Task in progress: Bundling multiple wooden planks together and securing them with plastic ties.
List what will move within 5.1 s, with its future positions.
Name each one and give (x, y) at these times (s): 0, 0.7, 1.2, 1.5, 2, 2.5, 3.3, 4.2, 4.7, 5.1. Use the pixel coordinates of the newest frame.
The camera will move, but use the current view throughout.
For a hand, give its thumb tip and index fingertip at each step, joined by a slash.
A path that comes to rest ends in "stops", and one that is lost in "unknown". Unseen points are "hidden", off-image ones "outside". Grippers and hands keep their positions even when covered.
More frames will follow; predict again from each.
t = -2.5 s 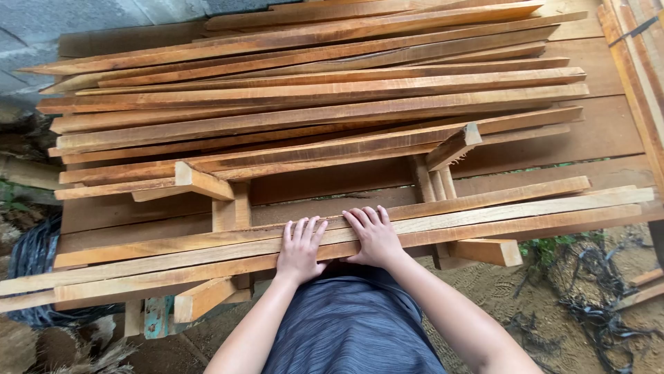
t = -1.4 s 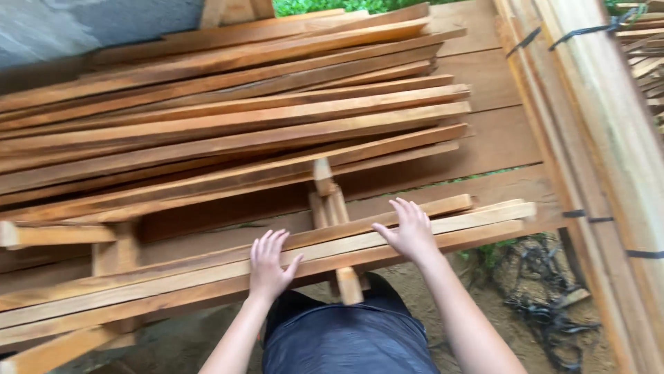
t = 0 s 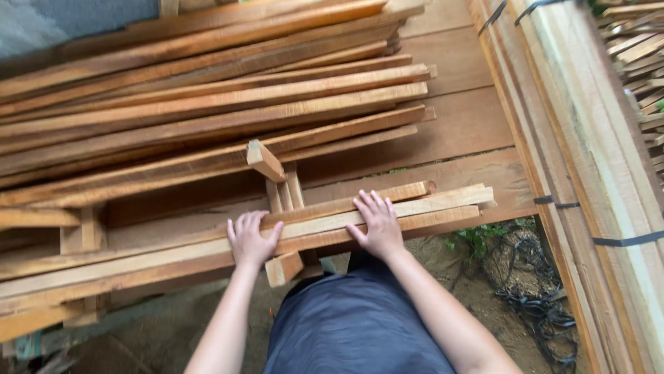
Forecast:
orange-brown wooden plank: (182, 244) (243, 227) (245, 228) (231, 232) (237, 230) (238, 225) (250, 213) (246, 235) (242, 228) (242, 225)
long pale wooden plank: (182, 257) (247, 244) (247, 246) (237, 246) (248, 244) (252, 234) (254, 231) (254, 248) (248, 244) (242, 243)
reddish-tan wooden plank: (197, 267) (280, 249) (283, 251) (268, 253) (273, 247) (273, 247) (273, 242) (266, 261) (268, 256) (273, 255)
left hand: (282, 225)/(269, 215) (416, 236)/(395, 185) (424, 236)/(404, 191) (407, 203)/(396, 195) (419, 201)/(412, 195) (421, 201)/(407, 190) (430, 221)/(413, 181) (420, 205)/(400, 194) (417, 201)/(401, 194) (417, 201)/(403, 195)
right hand: (347, 226)/(354, 201) (459, 204)/(473, 183) (467, 194)/(472, 192) (467, 191)/(471, 191) (467, 189)/(473, 182) (406, 164)/(395, 185) (461, 167)/(458, 169) (470, 180)/(471, 209) (437, 184)/(445, 208) (428, 181)/(428, 201)

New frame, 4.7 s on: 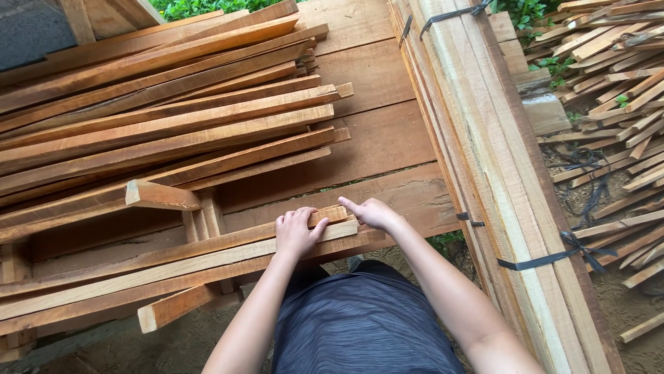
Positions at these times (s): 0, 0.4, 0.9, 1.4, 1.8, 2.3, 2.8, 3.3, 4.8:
reddish-tan wooden plank: (150, 288) (157, 286) (159, 279) (158, 282) (158, 282) (162, 283) (148, 286) (127, 295) (125, 293)
left hand: (326, 220)/(315, 212) (325, 220)/(317, 213) (326, 221)/(322, 210) (323, 221)/(323, 213) (327, 223)/(322, 211) (326, 245)/(316, 210) (321, 261)/(318, 212) stops
right hand: (339, 203)/(356, 226) (339, 199)/(349, 217) (343, 175)/(334, 201) (346, 173)/(332, 198) (338, 179)/(336, 197) (363, 225)/(361, 221) (396, 194)/(382, 208) (366, 197)/(350, 213) (363, 185)/(340, 204)

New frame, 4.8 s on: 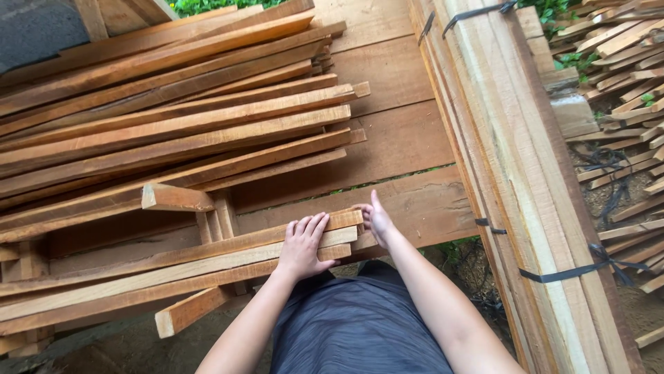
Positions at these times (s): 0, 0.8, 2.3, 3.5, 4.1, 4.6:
orange-brown wooden plank: (137, 264) (134, 256) (139, 265) (124, 264) (160, 245) (151, 251)
long pale wooden plank: (135, 280) (131, 274) (136, 282) (121, 282) (129, 278) (127, 281)
reddish-tan wooden plank: (133, 296) (129, 291) (135, 297) (119, 299) (123, 295) (123, 295)
left hand: (331, 265)/(327, 216) (335, 263)/(328, 213) (330, 263)/(326, 213) (329, 265)/(326, 214) (333, 235)/(315, 216) (292, 234)/(284, 223)
right hand: (375, 188)/(350, 205) (367, 198)/(353, 207) (365, 235)/(360, 229) (363, 232)/(361, 223) (367, 185)/(361, 190) (325, 226)/(329, 217)

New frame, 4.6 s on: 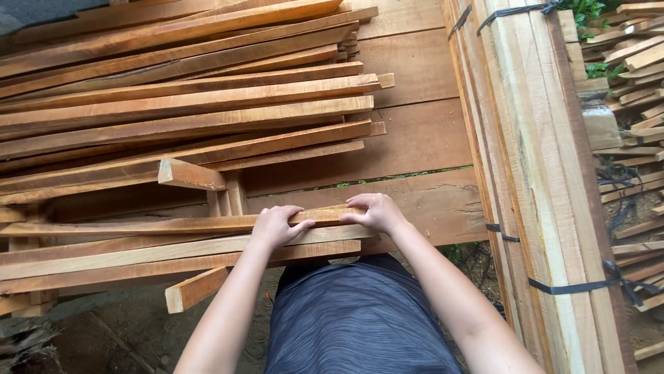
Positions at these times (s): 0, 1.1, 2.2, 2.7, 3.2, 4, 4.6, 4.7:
orange-brown wooden plank: (171, 225) (150, 237) (148, 236) (148, 236) (146, 226) (145, 231) stops
left hand: (310, 222)/(301, 211) (289, 217)/(276, 218) (319, 257)/(310, 207) (319, 257)/(311, 209) (321, 256)/(311, 207) (322, 256)/(312, 208) (330, 256)/(313, 206) (331, 256)/(313, 206)
right hand: (345, 217)/(349, 208) (345, 214)/(346, 209) (374, 188)/(361, 193) (354, 215)/(356, 210) (366, 180)/(360, 205) (365, 219)/(369, 224) (363, 222)/(369, 212) (356, 220)/(358, 200)

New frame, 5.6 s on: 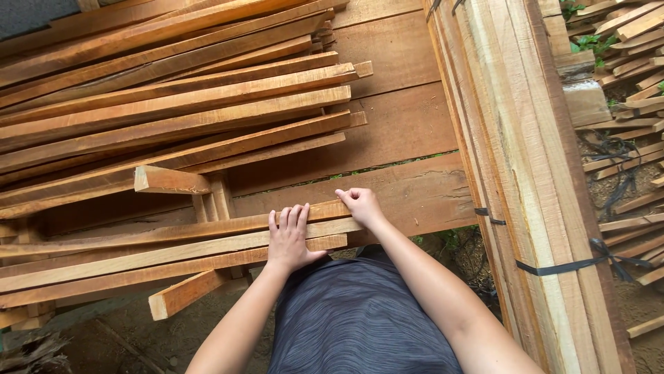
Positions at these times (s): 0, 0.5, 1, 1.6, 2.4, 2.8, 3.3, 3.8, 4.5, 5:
orange-brown wooden plank: (135, 239) (147, 233) (150, 219) stops
long pale wooden plank: (135, 261) (142, 259) (141, 257) (141, 256) (142, 259) (127, 265) (103, 264) (100, 270) (83, 269) (97, 268)
reddish-tan wooden plank: (133, 276) (137, 275) (137, 274) (146, 273) (149, 272) (137, 278) (101, 282) (87, 288) (93, 282) (121, 280)
left hand: (324, 254)/(307, 204) (332, 251)/(307, 202) (318, 253)/(315, 233) (341, 249)/(338, 233) (339, 228)/(332, 215) (302, 220)/(296, 206) (191, 243)/(181, 228) (182, 279)/(168, 246) (141, 277)/(126, 250) (144, 281)/(129, 254)
right hand: (338, 194)/(344, 207) (352, 229)/(363, 196) (357, 231)/(362, 230) (366, 198)/(355, 205) (349, 192)/(351, 203) (342, 193)/(352, 181) (222, 238)/(225, 232) (210, 248)/(216, 242) (113, 259)/(120, 259) (98, 245)/(143, 247)

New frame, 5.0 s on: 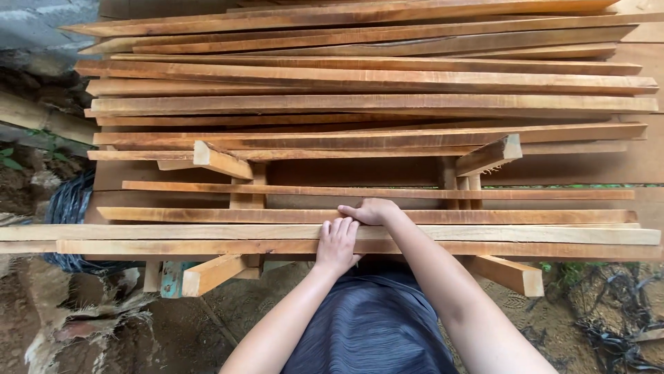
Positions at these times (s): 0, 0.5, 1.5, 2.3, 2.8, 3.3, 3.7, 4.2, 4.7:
orange-brown wooden plank: (373, 192) (370, 197) (358, 215) (362, 214) (360, 216) (358, 216) (357, 214) (356, 216) (348, 213)
long pale wooden plank: (316, 232) (330, 237) (328, 232) (332, 231) (332, 230) (330, 231) (329, 231) (330, 230) (324, 228)
reddish-tan wooden plank: (358, 247) (353, 251) (341, 246) (345, 244) (344, 245) (343, 246) (342, 245) (341, 245) (334, 242)
left hand: (359, 253)/(355, 223) (345, 210)/(339, 198) (325, 226)/(322, 212) (331, 234)/(326, 212) (324, 257)/(323, 208) (324, 257)/(326, 215) (321, 255)/(325, 205) (318, 253)/(326, 208) (308, 226)/(323, 255)
right hand: (339, 208)/(357, 218) (350, 214)/(356, 214) (354, 223)/(358, 212) (352, 225)/(359, 211) (352, 259)/(361, 208) (352, 221)/(361, 209) (356, 265)/(360, 208) (358, 257)/(360, 208) (355, 252)/(364, 208)

